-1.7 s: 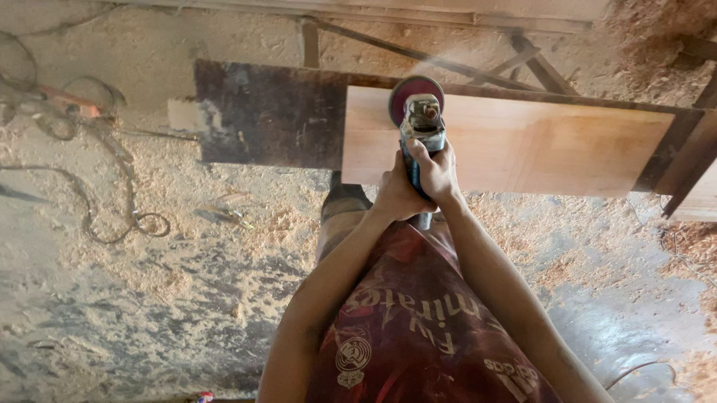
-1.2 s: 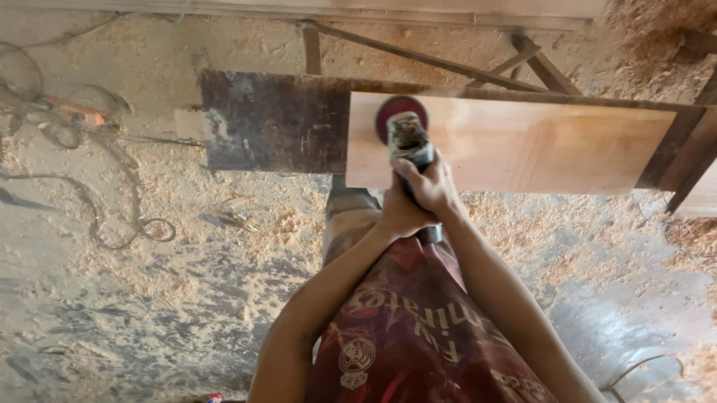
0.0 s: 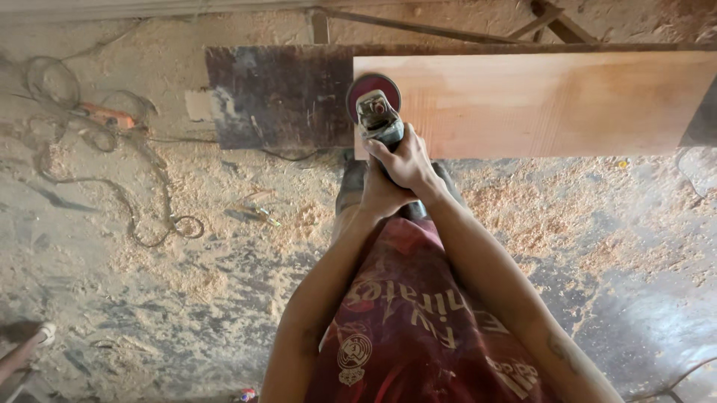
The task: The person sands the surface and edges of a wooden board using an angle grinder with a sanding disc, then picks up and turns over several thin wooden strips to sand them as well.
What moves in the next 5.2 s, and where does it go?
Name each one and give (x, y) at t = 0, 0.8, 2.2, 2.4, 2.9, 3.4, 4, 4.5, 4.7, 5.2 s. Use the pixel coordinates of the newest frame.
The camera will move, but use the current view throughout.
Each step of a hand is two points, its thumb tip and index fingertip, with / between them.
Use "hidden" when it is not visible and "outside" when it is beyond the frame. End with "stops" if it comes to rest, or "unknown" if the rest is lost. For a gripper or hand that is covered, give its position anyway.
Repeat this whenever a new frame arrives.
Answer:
angle grinder with red sanding disc: (383, 130) (517, 147) (520, 149) (525, 147) (398, 121) (490, 135) (425, 157) (510, 172) (519, 167) (407, 156)
left hand: (428, 191)/(392, 141) (498, 217)/(486, 159) (504, 218)/(490, 159) (492, 214)/(489, 152) (436, 186)/(404, 134) (477, 204)/(464, 146) (450, 221)/(425, 168) (496, 234)/(485, 173) (492, 229)/(484, 171) (438, 225)/(410, 167)
right hand: (372, 145)/(393, 131) (512, 145)/(504, 142) (517, 148)/(511, 145) (523, 143)/(516, 139) (385, 132)/(399, 117) (482, 134)/(479, 127) (414, 169)/(423, 155) (506, 173)/(502, 167) (518, 168)/(510, 160) (399, 171)/(415, 156)

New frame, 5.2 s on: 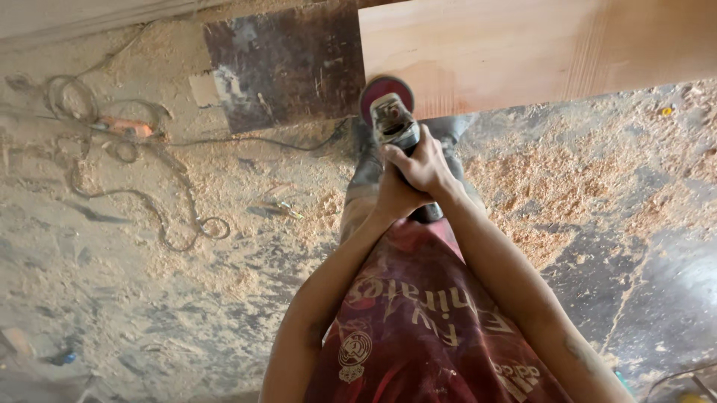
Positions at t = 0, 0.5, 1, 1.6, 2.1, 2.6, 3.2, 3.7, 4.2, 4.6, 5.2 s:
angle grinder with red sanding disc: (398, 132) (477, 141) (503, 131) (388, 157) (496, 148) (415, 143) (512, 139) (434, 131) (482, 128) (463, 119) (540, 137)
left hand: (439, 201)/(404, 144) (489, 209)/(465, 147) (489, 203)/(476, 140) (438, 216)/(415, 167) (496, 213)/(481, 155) (450, 204)/(435, 165) (495, 208)/(482, 144) (460, 201)/(448, 152) (481, 196)/(474, 138) (491, 189)/(476, 136) (521, 202)/(511, 145)
right hand: (388, 149)/(409, 131) (467, 147)/(473, 136) (494, 138)/(490, 133) (385, 169)/(405, 150) (487, 155)/(485, 148) (407, 156)/(424, 137) (508, 142)/(505, 134) (428, 145)/(444, 124) (477, 132)/(475, 124) (456, 132)/(470, 123) (539, 138)/(532, 132)

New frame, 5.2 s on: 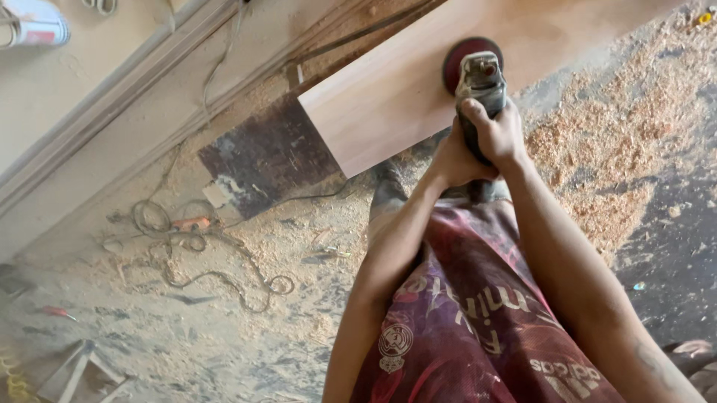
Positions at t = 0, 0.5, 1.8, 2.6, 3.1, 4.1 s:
angle grinder with red sanding disc: (481, 101) (442, 159) (619, 181) (482, 105) (473, 126) (522, 94)
pale wooden board: (482, 50) (482, 50) (507, 41) (454, 49) stops
left hand: (495, 174)/(468, 118) (481, 221)/(453, 169) (436, 125)/(431, 67) (496, 187)/(460, 135) (511, 183)/(470, 137) (537, 169)/(507, 114)
right hand: (466, 107)/(468, 100) (432, 177)/(456, 150) (613, 181)/(609, 166) (474, 114)/(473, 105) (462, 138)/(465, 124) (516, 100)/(511, 89)

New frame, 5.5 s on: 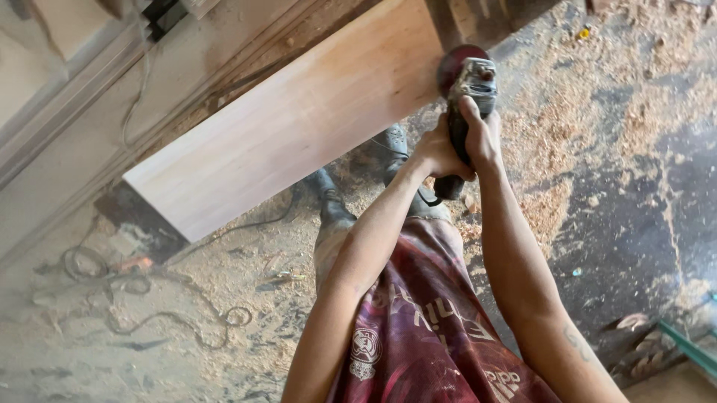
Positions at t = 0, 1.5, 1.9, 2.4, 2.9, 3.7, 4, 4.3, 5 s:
angle grinder with red sanding disc: (470, 105) (435, 121) (415, 122) (310, 166) (379, 138) (373, 130) (297, 162) (336, 151) (422, 117)
left hand: (470, 177)/(447, 117) (459, 183)/(435, 129) (432, 190)/(398, 126) (364, 213)/(333, 172) (414, 199)/(376, 144) (402, 193)/(370, 142) (349, 206)/(313, 165) (380, 202)/(341, 157) (439, 189)/(412, 127)
right hand: (466, 103)/(461, 102) (421, 125)/(425, 113) (401, 128)/(403, 118) (299, 183)/(320, 156) (363, 149)/(374, 132) (359, 138)/(362, 125) (287, 179)/(304, 151) (318, 167)/(334, 146) (412, 122)/(413, 118)

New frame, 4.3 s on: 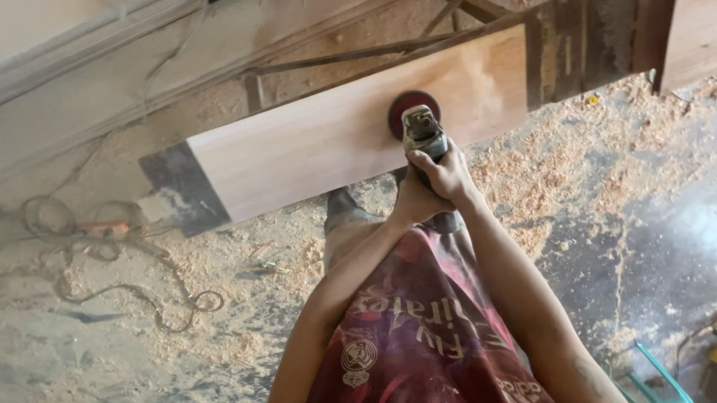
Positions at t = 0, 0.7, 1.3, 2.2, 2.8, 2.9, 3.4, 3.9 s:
angle grinder with red sanding disc: (426, 144) (514, 133) (381, 152) (523, 127) (482, 126) (443, 131) (412, 132) (456, 115)
left hand: (457, 203)/(420, 151) (513, 203)/(493, 141) (423, 209)/(399, 159) (532, 194)/(508, 133) (486, 198)/(469, 137) (460, 199)/(441, 142) (451, 192)/(436, 147) (483, 180)/(460, 130)
right hand: (413, 155)/(424, 138) (509, 136)/(503, 132) (371, 164)/(391, 143) (517, 131)/(514, 123) (476, 135)/(474, 124) (436, 144)/(433, 133) (402, 145)/(418, 128) (447, 124)/(453, 112)

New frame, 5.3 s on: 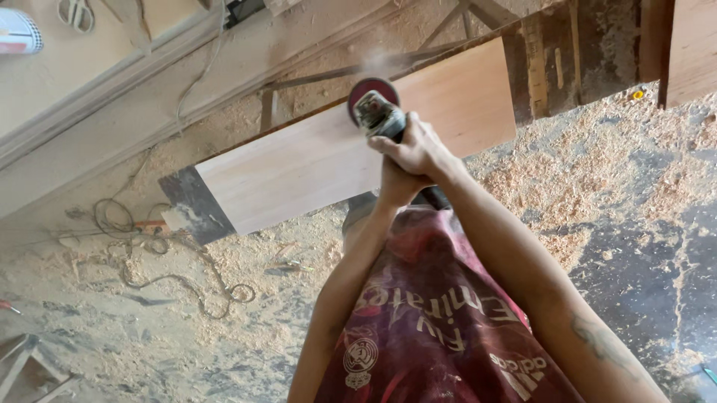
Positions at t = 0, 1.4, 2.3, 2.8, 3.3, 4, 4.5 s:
angle grinder with red sanding disc: (387, 127) (423, 163) (429, 161) (561, 144) (576, 147) (575, 165) (580, 145)
pale wooden board: (361, 141) (361, 141) (361, 141) (361, 141) (402, 53) (446, 36) outside
left hand: (442, 177)/(417, 137) (462, 218)/(443, 176) (463, 204)/(455, 178) (516, 195)/(509, 143) (308, 134)/(320, 93) (320, 121)/(346, 82) (377, 60)/(413, 29)
right hand: (375, 141)/(404, 125) (415, 177)/(435, 163) (434, 173)/(453, 156) (562, 138)/(553, 133) (556, 150)/(571, 130) (565, 161)/(563, 159) (560, 143)/(606, 139)

